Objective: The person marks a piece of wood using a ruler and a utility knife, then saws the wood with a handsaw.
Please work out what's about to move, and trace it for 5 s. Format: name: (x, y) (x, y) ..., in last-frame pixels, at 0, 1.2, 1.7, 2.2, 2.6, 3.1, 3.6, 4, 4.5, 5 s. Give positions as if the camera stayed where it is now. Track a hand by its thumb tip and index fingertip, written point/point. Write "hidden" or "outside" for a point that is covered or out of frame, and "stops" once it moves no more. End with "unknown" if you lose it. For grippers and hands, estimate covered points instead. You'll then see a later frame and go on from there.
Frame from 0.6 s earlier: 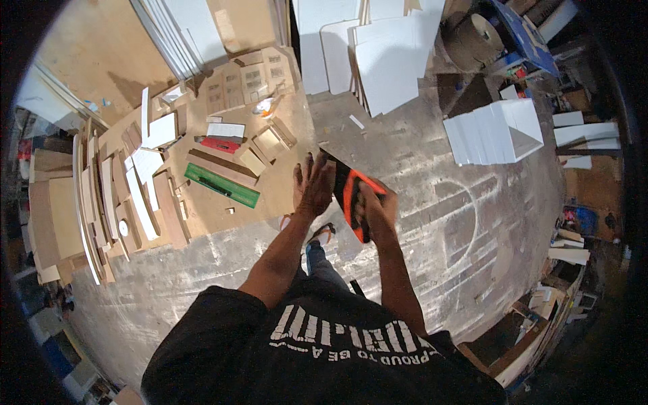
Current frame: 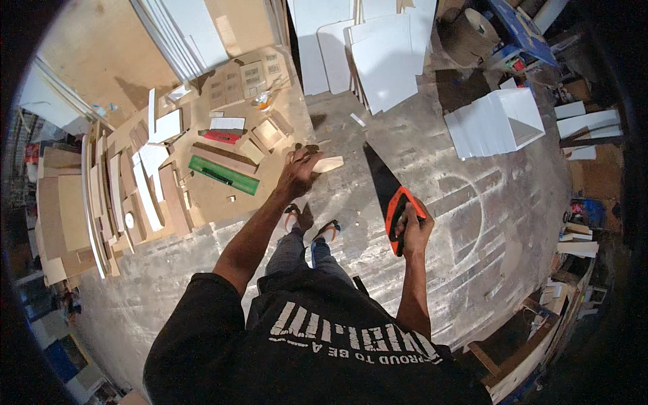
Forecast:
handsaw with orange handle: (391, 196) (342, 195) (337, 192) (323, 193) (322, 193) (326, 199) (322, 201) (321, 203) (321, 215) (321, 210)
small pale wood block: (326, 165) (323, 168) (318, 157) (316, 155) (317, 156) (317, 153) (316, 153) (316, 153) hidden hidden
left hand: (319, 175)/(323, 154) (319, 167)/(324, 152) (317, 162)/(319, 139) (310, 172)/(317, 139) (311, 170)/(317, 137) (317, 168)/(318, 138) unknown
right hand: (408, 203)/(405, 197) (344, 242)/(351, 231) (333, 241)/(342, 229) (319, 243)/(331, 229) (314, 243)/(327, 229) (322, 249)/(334, 236) (317, 251)/(328, 237) (316, 254)/(326, 240) (317, 268)/(327, 253) (319, 263)/(327, 249)

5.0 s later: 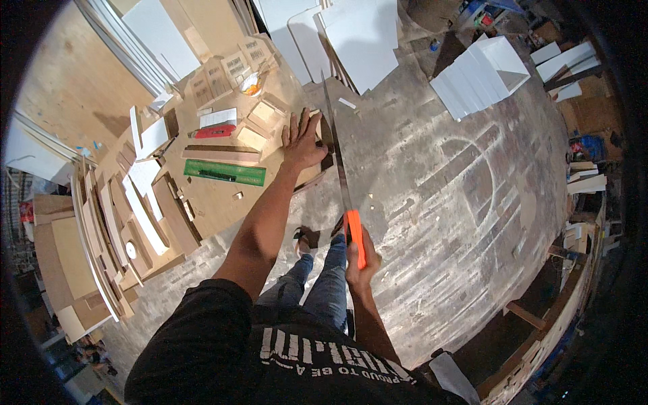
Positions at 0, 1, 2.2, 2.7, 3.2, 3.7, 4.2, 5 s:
handsaw with orange handle: (343, 183) (342, 175) (345, 192) (343, 166) (339, 186) (342, 152) (338, 186) (342, 183)
right hand: (354, 242)/(359, 227) (353, 237)/(357, 222) (353, 248)/(358, 230) (350, 219)/(357, 206) (348, 243)/(356, 223) (349, 210)/(355, 195) (346, 238)/(353, 222) (349, 238)/(357, 222)

